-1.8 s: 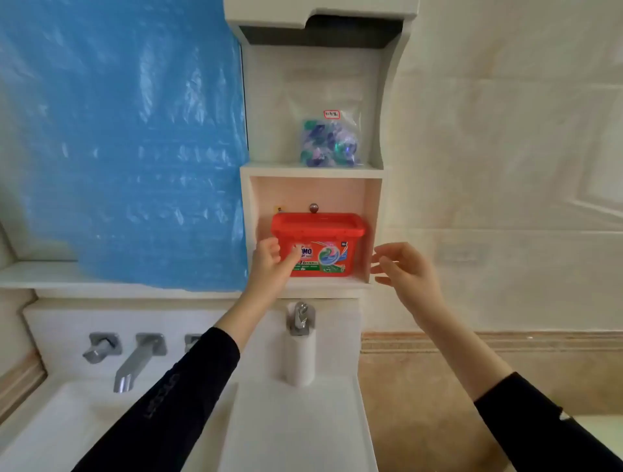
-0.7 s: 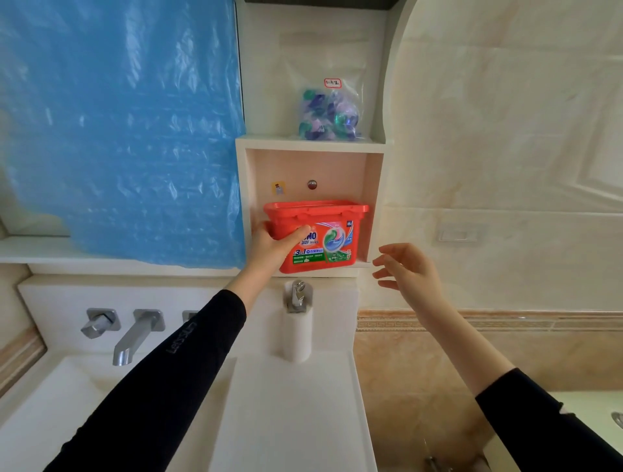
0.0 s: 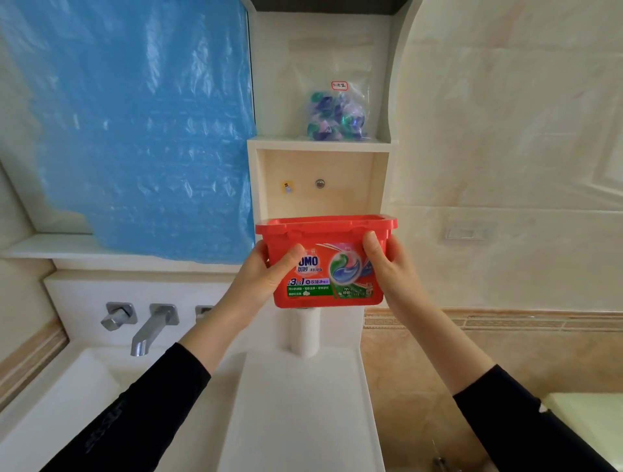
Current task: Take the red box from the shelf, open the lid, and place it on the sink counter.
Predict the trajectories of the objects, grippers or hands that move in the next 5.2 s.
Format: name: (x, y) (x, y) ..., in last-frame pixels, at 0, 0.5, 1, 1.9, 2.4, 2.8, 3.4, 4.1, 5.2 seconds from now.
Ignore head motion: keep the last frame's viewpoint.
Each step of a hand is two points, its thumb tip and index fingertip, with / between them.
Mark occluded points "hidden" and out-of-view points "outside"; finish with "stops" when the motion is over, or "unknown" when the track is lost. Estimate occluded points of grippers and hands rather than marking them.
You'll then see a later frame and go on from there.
red detergent box with hinged lid: (326, 262) (324, 274) (325, 281) (332, 301) (325, 302) (331, 293) (326, 313) (310, 376) (303, 406)
left hand: (304, 239)/(302, 235) (296, 251)/(292, 242) (299, 255)/(289, 248) (265, 210)/(290, 219) (275, 232)/(287, 246) (265, 239)/(292, 260) (289, 318)/(287, 283) (294, 404)/(279, 363) (269, 451)/(274, 409)
right hand: (364, 236)/(357, 232) (354, 254)/(346, 249) (350, 250)/(350, 254) (345, 310)/(360, 270) (342, 312)/(354, 267) (345, 302)/(359, 258) (342, 316)/(355, 275) (329, 403)/(340, 358) (331, 451)/(339, 394)

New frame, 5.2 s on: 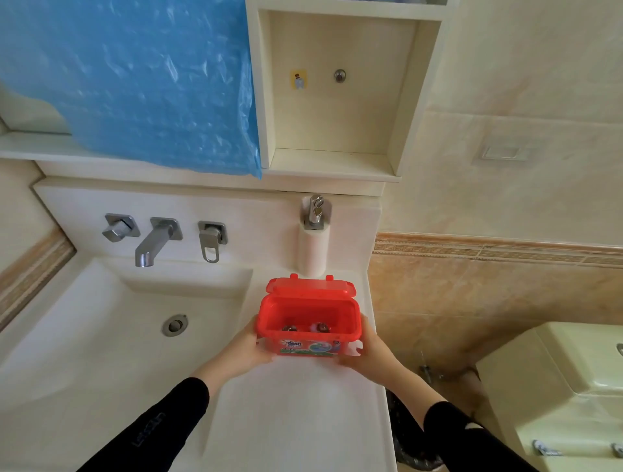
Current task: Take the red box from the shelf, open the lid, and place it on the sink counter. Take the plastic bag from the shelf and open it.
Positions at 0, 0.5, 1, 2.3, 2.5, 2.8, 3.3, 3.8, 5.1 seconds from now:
clear zip plastic bag: outside outside outside outside (325, 30) (318, 164) (337, 251) (329, 343) (310, 405)
bunch of purple and green laundry pods: outside outside outside outside (327, 78) (316, 199) (341, 284) (334, 363) (310, 429)
left hand: (275, 357)/(280, 321) (245, 236)/(245, 257) outside/(314, 31) outside (339, 53)/(298, 23) (330, 194)/(293, 160) (284, 197)/(274, 230) (334, 296)/(310, 319) (309, 369)/(309, 391)
right hand: (334, 360)/(345, 312) (392, 250)/(393, 269) (413, 106)/(444, 142) (464, 73)/(447, 81) (431, 79)/(400, 87) (349, 131)/(332, 142) (369, 199)/(360, 211) (332, 291)/(338, 307) (299, 369)/(320, 375)

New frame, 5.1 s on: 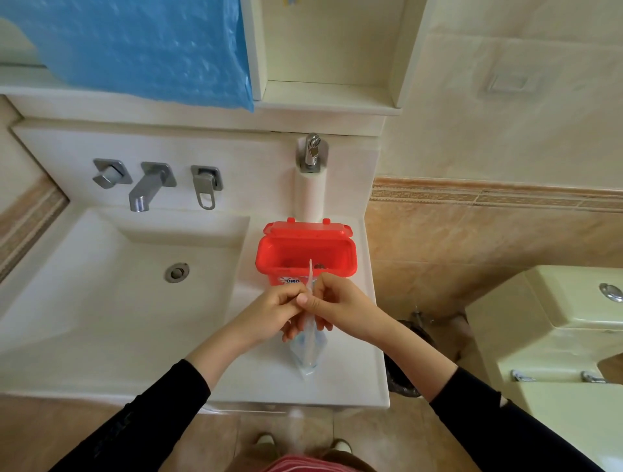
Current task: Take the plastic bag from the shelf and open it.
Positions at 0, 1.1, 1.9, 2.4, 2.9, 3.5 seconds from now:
clear zip plastic bag: (309, 329) (312, 329) (308, 326) (311, 325) (310, 318) (317, 316)
bunch of purple and green laundry pods: (309, 348) (310, 351) (307, 349) (310, 347) (310, 335) (315, 325)
left hand: (307, 297)/(307, 315) (317, 303)/(320, 317) (314, 295)/(309, 311) (309, 288)/(300, 306) (281, 291)/(269, 299) (295, 340)/(292, 290)
right hand: (297, 296)/(318, 302) (316, 292)/(316, 312) (311, 299)/(318, 318) (315, 294)/(311, 310) (351, 294)/(366, 306) (355, 295)/(367, 310)

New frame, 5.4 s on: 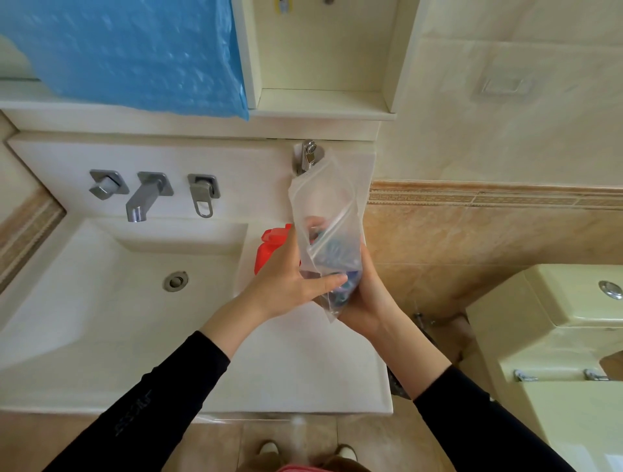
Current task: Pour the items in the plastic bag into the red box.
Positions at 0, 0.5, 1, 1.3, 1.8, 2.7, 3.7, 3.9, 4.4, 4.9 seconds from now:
clear zip plastic bag: (328, 234) (348, 231) (356, 234) (357, 237) (354, 227) (340, 226) (336, 226) (336, 224) (332, 221) (335, 217)
bunch of purple and green laundry pods: (336, 268) (371, 254) (379, 255) (382, 252) (383, 228) (374, 220) (368, 218) (368, 215) (358, 212) (362, 204)
left hand: (347, 277)/(331, 223) (269, 261)/(254, 231) (292, 300)/(280, 258) (297, 293)/(288, 256) (294, 290)/(291, 263) stops

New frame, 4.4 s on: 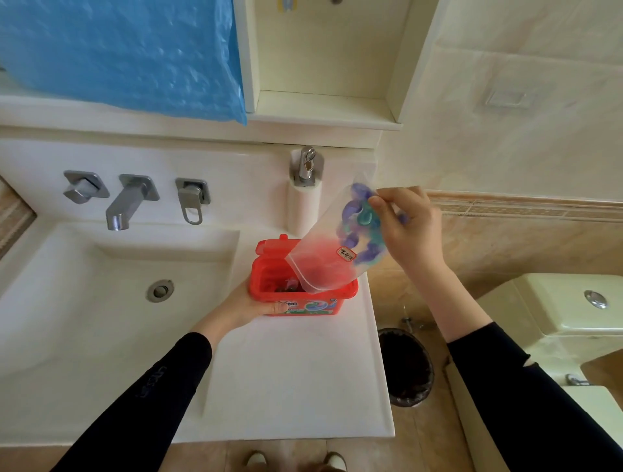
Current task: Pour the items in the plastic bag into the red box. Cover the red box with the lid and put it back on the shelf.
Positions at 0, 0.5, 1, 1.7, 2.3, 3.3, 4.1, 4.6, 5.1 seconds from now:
red detergent box with hinged lid: (303, 280) (303, 280) (303, 280) (303, 280) (303, 280) (303, 280) (303, 280) (311, 279) (324, 237)
clear zip plastic bag: (338, 238) (342, 234) (338, 232) (316, 233) (313, 236) (344, 206) (302, 374) (319, 377) (319, 377)
bunch of purple and green laundry pods: (361, 226) (366, 218) (305, 284) (305, 284) (305, 284) (305, 284) (305, 284) (314, 282) (337, 220)
left hand: (291, 309)/(288, 277) (292, 311)/(287, 278) (293, 308)/(289, 279) (291, 308)/(290, 279) (293, 310)/(290, 283) (293, 310)/(289, 278) (294, 313)/(289, 281) (299, 308)/(291, 271) (295, 258)/(289, 226)
right hand: (377, 196)/(372, 200) (376, 193)/(371, 194) (367, 190)/(370, 195) (349, 194)/(359, 197) (349, 200)/(349, 203) (420, 178)/(415, 180) (358, 344)/(359, 348) (338, 309)/(361, 282) (342, 263)/(348, 216)

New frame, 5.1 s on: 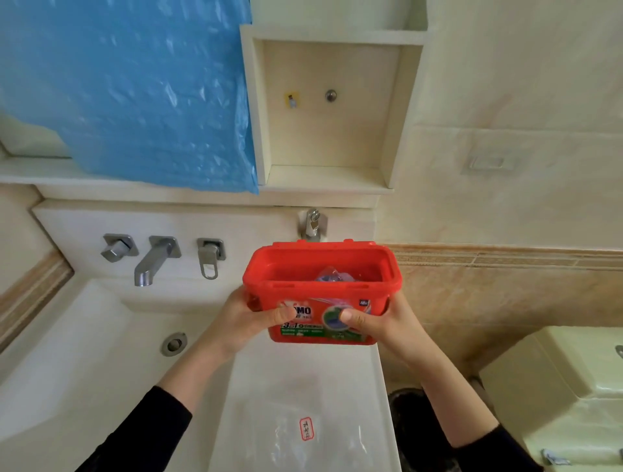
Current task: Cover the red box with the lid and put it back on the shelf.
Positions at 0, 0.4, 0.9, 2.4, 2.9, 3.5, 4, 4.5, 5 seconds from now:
red detergent box with hinged lid: (322, 292) (332, 284) (330, 272) (345, 265) (334, 261) (344, 256) (339, 206) (336, 152) (331, 147)
bunch of purple and green laundry pods: (334, 276) (345, 263) (341, 253) hidden hidden hidden hidden hidden hidden
left hand: (295, 312)/(292, 282) (247, 247)/(287, 267) (273, 185)/(294, 192) (305, 233)/(315, 219) (338, 259)/(361, 218) (325, 233)/(328, 193) (310, 211)/(299, 185) (310, 156)/(303, 144) (307, 148)/(297, 139)
right hand: (338, 316)/(343, 273) (350, 294)/(350, 264) (351, 284)/(348, 250) (364, 265)/(360, 243) (350, 263)/(353, 239) (361, 256)/(361, 234) (356, 209)/(363, 190) (358, 163)/(364, 156) (365, 158)/(373, 156)

